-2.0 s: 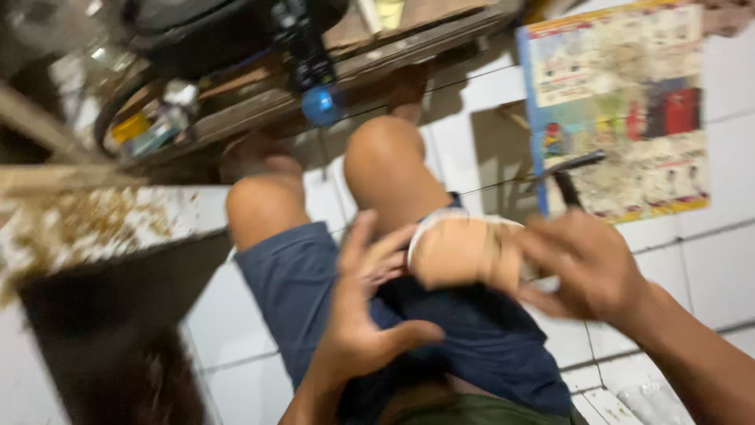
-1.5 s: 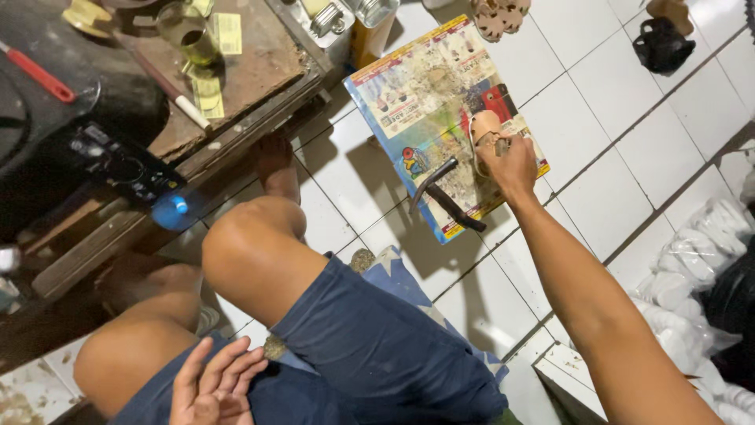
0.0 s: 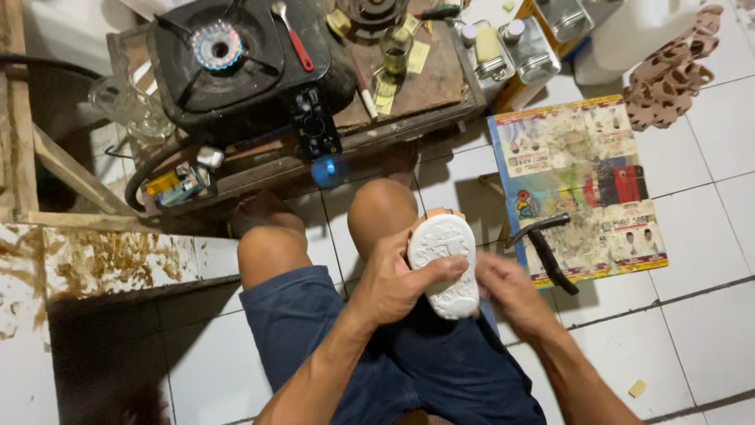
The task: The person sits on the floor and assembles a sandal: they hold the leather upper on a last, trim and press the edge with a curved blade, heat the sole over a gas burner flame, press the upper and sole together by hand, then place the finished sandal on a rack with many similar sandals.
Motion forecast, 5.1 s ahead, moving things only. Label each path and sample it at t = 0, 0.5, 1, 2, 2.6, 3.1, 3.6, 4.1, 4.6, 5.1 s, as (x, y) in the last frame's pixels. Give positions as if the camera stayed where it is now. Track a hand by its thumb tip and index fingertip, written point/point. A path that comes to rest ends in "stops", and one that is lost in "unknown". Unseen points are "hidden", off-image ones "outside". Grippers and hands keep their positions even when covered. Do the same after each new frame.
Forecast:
tan sandal with white sole: (444, 263) (457, 259) (363, 315) outside outside outside outside hidden hidden hidden
tan sandal upper on a last: hidden hidden hidden hidden hidden outside outside (339, 378) (370, 158) (376, 120)
left hand: (457, 264)/(461, 235) (466, 288)/(456, 231) (353, 336)/(368, 287) outside outside outside unknown
right hand: (475, 264)/(456, 249) (460, 266)/(450, 227) (408, 301)/(381, 266) (322, 273)/(312, 265) unknown

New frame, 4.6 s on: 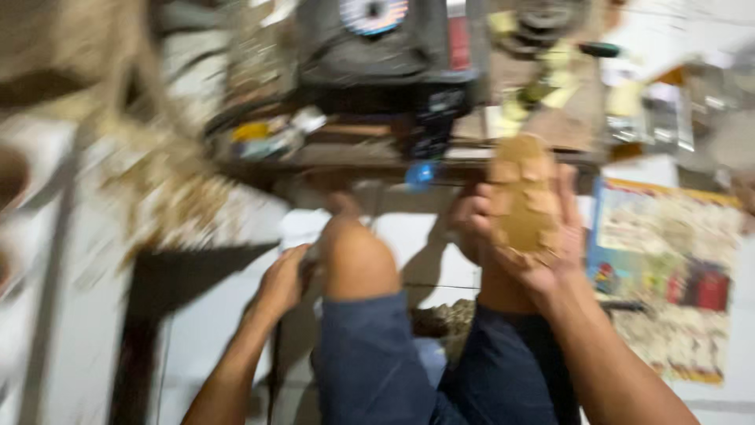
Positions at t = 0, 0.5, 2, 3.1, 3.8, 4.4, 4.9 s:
tan sandal upper on a last: (524, 201) (543, 160) (542, 164) (519, 160) outside outside outside
white rubber sole: hidden hidden outside outside (411, 159) (399, 152) (394, 143)
left hand: (307, 263)/(309, 241) (311, 207)/(315, 199) outside outside (405, 126)/(412, 112) (398, 120)/(403, 108) (389, 113)/(387, 93)
right hand: (574, 177)/(502, 175) (588, 134)/(527, 130) (574, 137)/(535, 129) (549, 128)/(506, 132) outside outside outside

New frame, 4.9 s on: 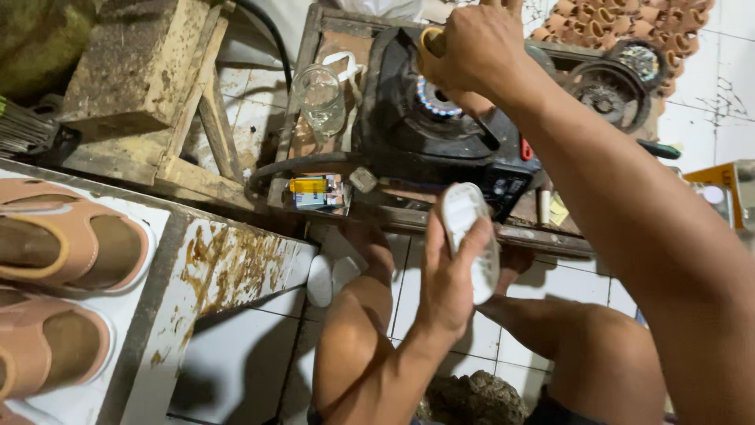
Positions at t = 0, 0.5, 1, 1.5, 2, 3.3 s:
tan sandal upper on a last: (454, 68) (597, 336) outside outside outside outside
white rubber sole: (470, 242) (478, 295) outside outside outside outside
left hand: (478, 223)/(471, 195) (440, 268)/(470, 228) outside/(520, 392) outside/(504, 405) outside outside
right hand: (429, 63)/(457, 53) (657, 312)/(572, 282) outside outside outside outside

